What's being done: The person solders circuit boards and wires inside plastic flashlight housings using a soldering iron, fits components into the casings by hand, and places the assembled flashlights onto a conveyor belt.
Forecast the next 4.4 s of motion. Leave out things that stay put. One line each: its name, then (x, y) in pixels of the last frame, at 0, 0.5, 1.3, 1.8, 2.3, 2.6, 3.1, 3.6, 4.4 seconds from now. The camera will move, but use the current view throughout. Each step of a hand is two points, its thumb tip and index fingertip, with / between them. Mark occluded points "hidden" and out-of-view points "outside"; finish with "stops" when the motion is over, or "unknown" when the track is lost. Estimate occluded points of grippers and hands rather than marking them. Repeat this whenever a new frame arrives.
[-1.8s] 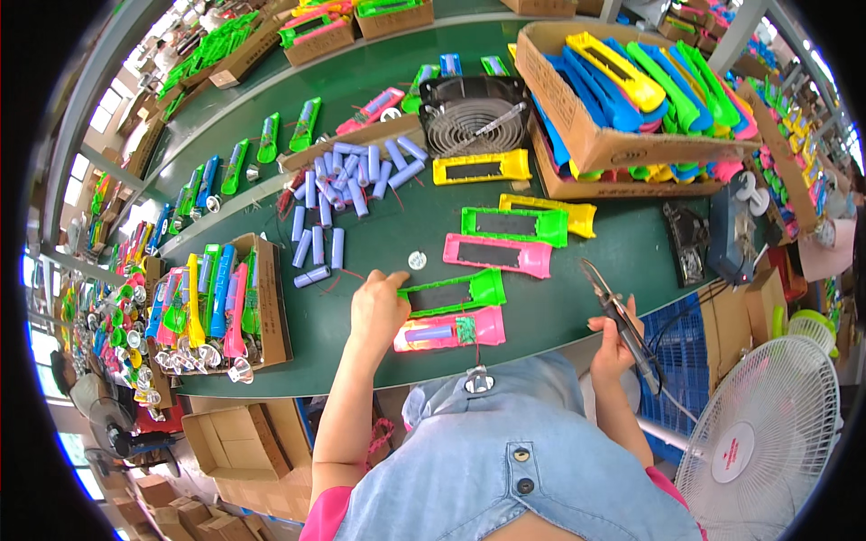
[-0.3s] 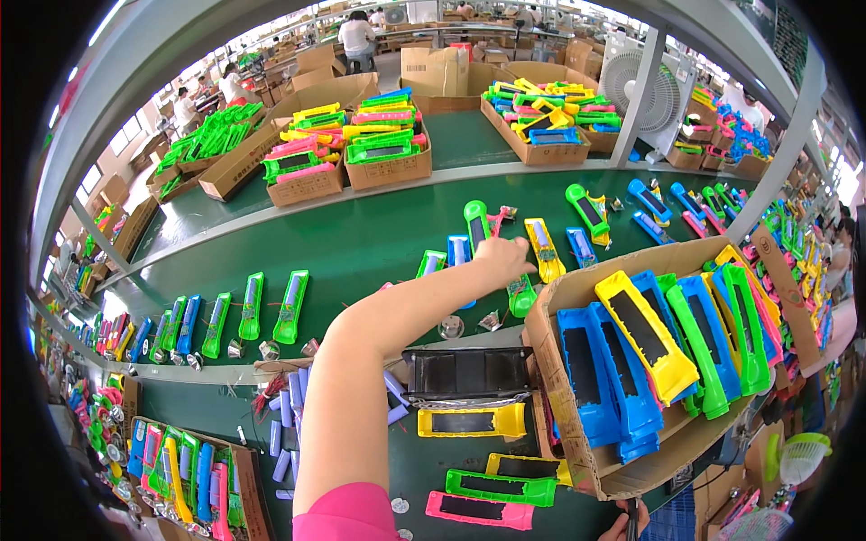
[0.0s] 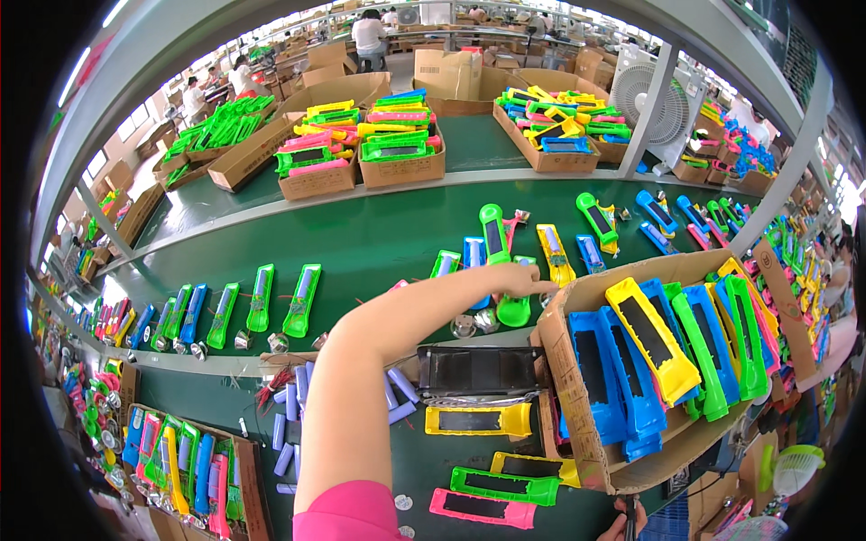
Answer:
soldering iron: (631, 518) (630, 520) (630, 513) (638, 504) (645, 494) (645, 494) (643, 497) (634, 504) (632, 517)
green flashlight housing with battery: (516, 296) (444, 290) (316, 293) (297, 268) (107, 382) (139, 414) (145, 414) hidden hidden
green flashlight housing with battery: (444, 268) (442, 255) (314, 270) (309, 248) (96, 381) (132, 412) (139, 412) hidden hidden
green flashlight housing with battery: (302, 299) (302, 299) (313, 304) (307, 268) (109, 394) (143, 419) (149, 414) hidden hidden
green flashlight housing with battery: (222, 315) (222, 315) (222, 315) (222, 315) (222, 315) (222, 315) (222, 315) (222, 315) (253, 308)
left hand: (552, 293)/(531, 281) (452, 274)/(434, 225) (330, 298)/(299, 244) (312, 299)/(289, 231) (111, 418)/(77, 369) (147, 434)/(122, 410) (150, 428)/(132, 419) (150, 311)/(143, 311) (263, 266)/(255, 252)
right hand: (625, 514)/(630, 501) (621, 509)/(634, 497) (624, 507)/(636, 494) (632, 496)/(643, 482) (639, 484)/(648, 469) (639, 484)/(649, 468) (636, 487)/(644, 474) (630, 498)/(642, 484) (629, 506)/(642, 492)

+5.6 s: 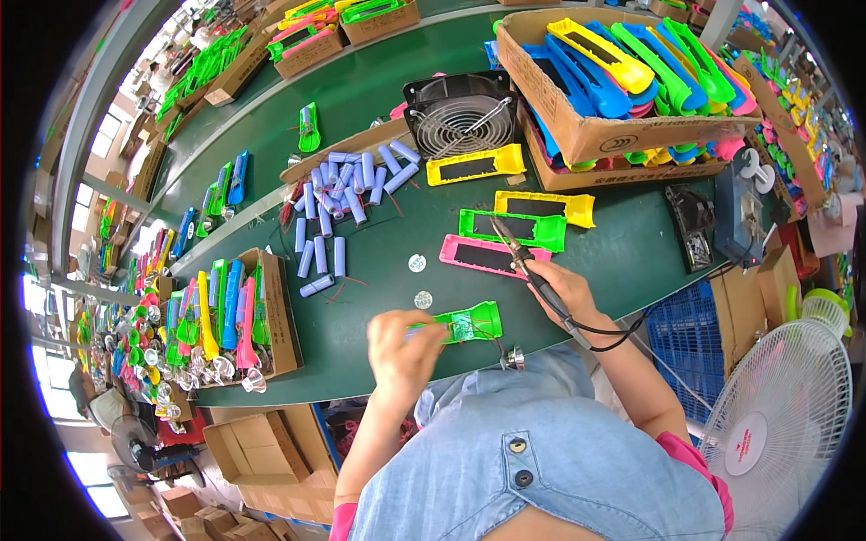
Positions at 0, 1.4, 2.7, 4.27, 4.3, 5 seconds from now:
soldering iron: (541, 285) (540, 296) (548, 315) (567, 293) (565, 292) (557, 296)
pink flashlight cover with black panel: (494, 257) (461, 311) (467, 312) (456, 303) stops
left hand: (432, 328)/(429, 323) (432, 316)/(433, 316) (428, 318)/(434, 316) (461, 316)/(464, 314) stops
right hand: (535, 291)/(531, 264) (517, 302)/(515, 294) (537, 316)/(538, 296) (544, 307)/(546, 290) (545, 303)/(546, 288) (536, 303)/(535, 295)

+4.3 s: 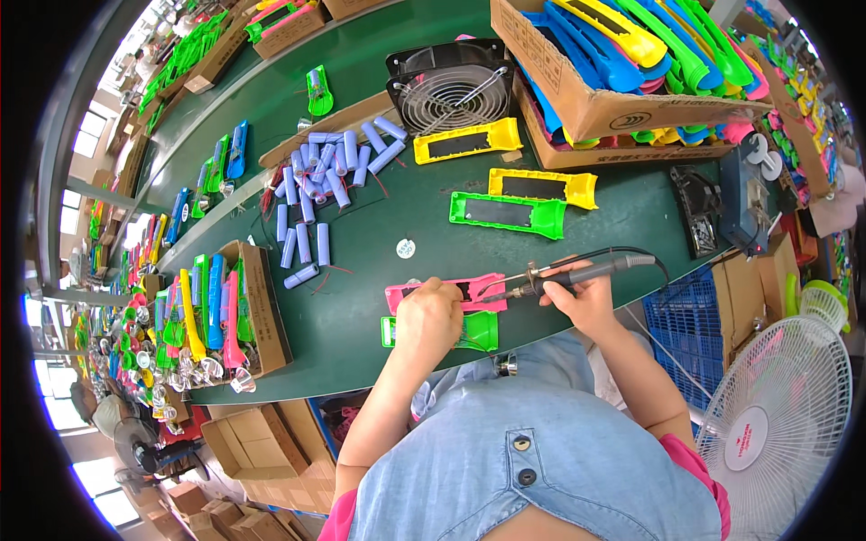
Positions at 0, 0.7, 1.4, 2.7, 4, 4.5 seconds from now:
soldering iron: (566, 277) (556, 281) (496, 322) (552, 331) (554, 338) (554, 341)
green flashlight housing with battery: (447, 331) (447, 331) (449, 328) (445, 310) stops
pink flashlight cover with black panel: (448, 293) (449, 292) (441, 277) stops
left hand: (454, 301)/(457, 298) (455, 299)/(458, 296) (421, 316)/(428, 292) (451, 323)/(447, 324) (386, 365)/(394, 347) (450, 333)/(455, 325)
right hand: (544, 288)/(545, 272) (535, 288)/(533, 279) (484, 345)/(486, 293) (530, 334)/(538, 316) (531, 339)/(538, 327) (532, 343)/(538, 328)

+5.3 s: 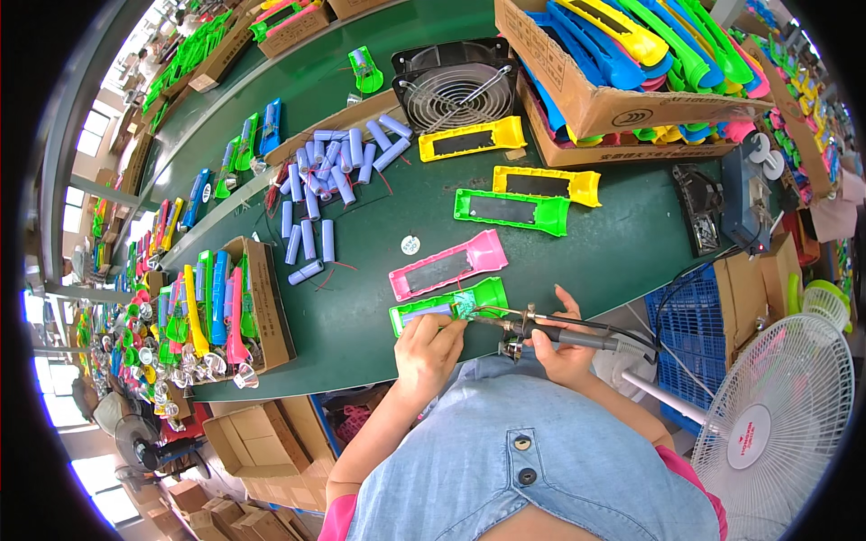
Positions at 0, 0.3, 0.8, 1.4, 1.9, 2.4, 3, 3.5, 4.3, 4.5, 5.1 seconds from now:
soldering iron: (552, 333) (560, 327) (561, 253) (564, 260) (581, 273) (570, 267) (591, 217) (607, 271) (546, 287) (530, 300) (543, 293)
green flashlight housing with battery: (449, 307) (449, 307) (451, 305) (432, 291) (269, 90) (299, 82) stops
pink flashlight cover with black panel: (447, 265) (447, 265) (452, 267) (399, 270) (251, 95) (285, 88) stops
green flashlight housing with battery: (246, 142) (246, 142) (246, 142) (246, 142) (253, 140) (254, 139) (266, 205) (438, 345) (449, 325) stops
yellow flashlight cover with black panel: (545, 185) (545, 185) (545, 185) (545, 185) (545, 185) (545, 185) (545, 185) (533, 256) (502, 258) (487, 272) (477, 294)
left hand: (456, 333)/(463, 322) (458, 329)/(463, 323) (397, 271)/(397, 245) (400, 320)/(373, 304) (268, 113)/(249, 118) (257, 134)/(243, 118) (271, 188)/(257, 175) (436, 309)/(420, 297) (490, 341)/(496, 333) (467, 332)/(468, 326) (433, 298)/(435, 298)
right hand: (530, 337)/(534, 323) (544, 327)/(548, 313) (556, 264)/(557, 244) (553, 268)/(552, 246) (571, 277)/(573, 264) (565, 273)/(563, 265) (593, 219)/(583, 202) (598, 272)/(593, 255) (542, 306)/(532, 280) (531, 318)/(521, 296) (530, 298)/(532, 285)

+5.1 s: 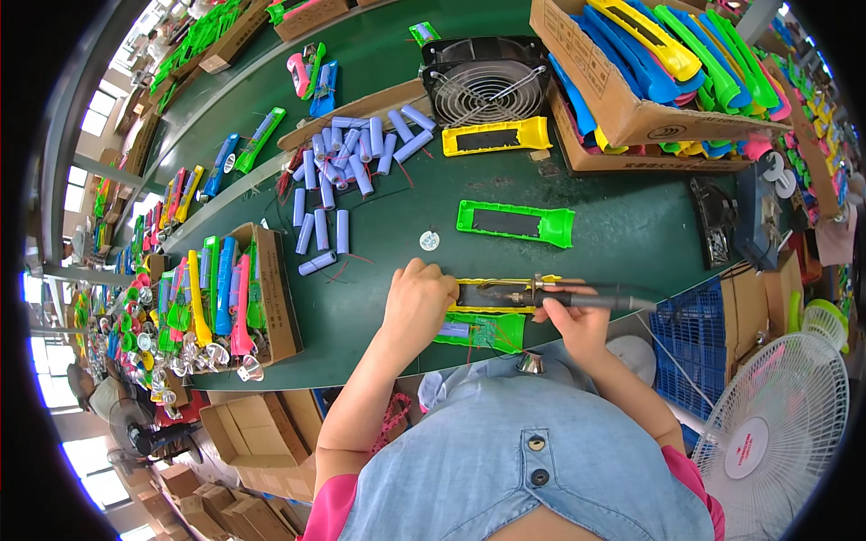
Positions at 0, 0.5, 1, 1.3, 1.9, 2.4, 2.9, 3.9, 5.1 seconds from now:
soldering iron: (562, 298) (551, 283) (597, 304) (580, 304) (574, 314) (558, 311) (590, 286) (582, 318) (572, 326)
green flashlight housing with battery: (474, 330) (474, 330) (474, 330) (474, 330) (474, 330) (474, 330) (474, 330) (474, 330) (475, 309)
yellow flashlight cover with black panel: (494, 295) (481, 294) (517, 299) (510, 294) (501, 297) (473, 293) (475, 290) (474, 289) (482, 269)
left hand: (448, 296)/(450, 297) (446, 293)/(449, 294) (469, 290)/(469, 290) (456, 291)/(454, 292) (492, 344)/(505, 330) (481, 302)/(484, 297) (482, 297)/(483, 297) (480, 295)/(480, 295) (495, 320)/(496, 312)
right hand: (548, 301)/(551, 288) (525, 289)/(524, 280) (581, 305)/(584, 289) (564, 313)/(568, 285) (550, 317)/(562, 292) (540, 317)/(551, 295) (575, 289)/(576, 276) (559, 322)/(567, 299) (536, 336)/(553, 305)

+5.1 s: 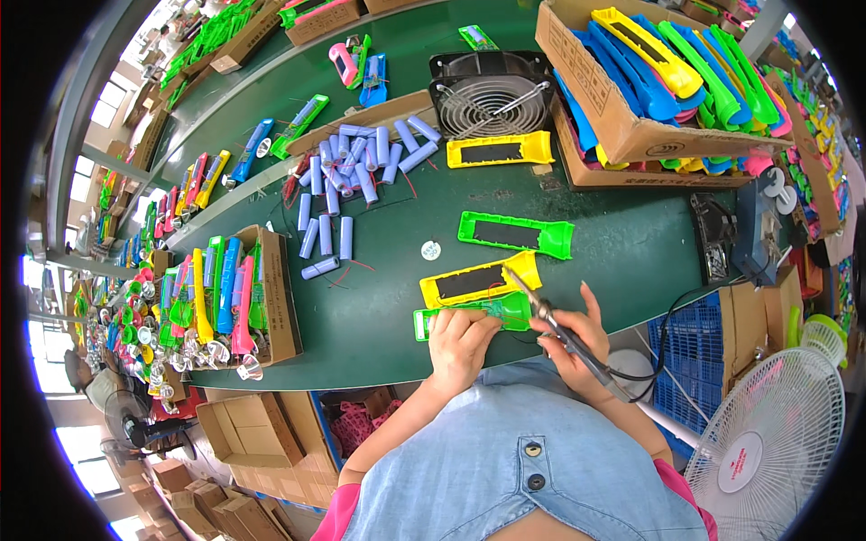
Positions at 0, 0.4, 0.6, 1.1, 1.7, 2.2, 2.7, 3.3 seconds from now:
soldering iron: (567, 337) (579, 340) (572, 339) (571, 338) (586, 340) (574, 341) stops
left hand: (492, 329)/(493, 322) (478, 334)/(474, 330) (477, 334)/(473, 331) (477, 333)/(473, 330) (474, 329)/(475, 322) (464, 362)/(457, 353) (480, 335)/(478, 330) (478, 330)/(475, 329)
right hand: (532, 346)/(549, 316) (562, 344)/(571, 329) (555, 342)/(564, 326) (556, 342)/(563, 326) (570, 342)/(577, 324) (556, 345)/(565, 327) stops

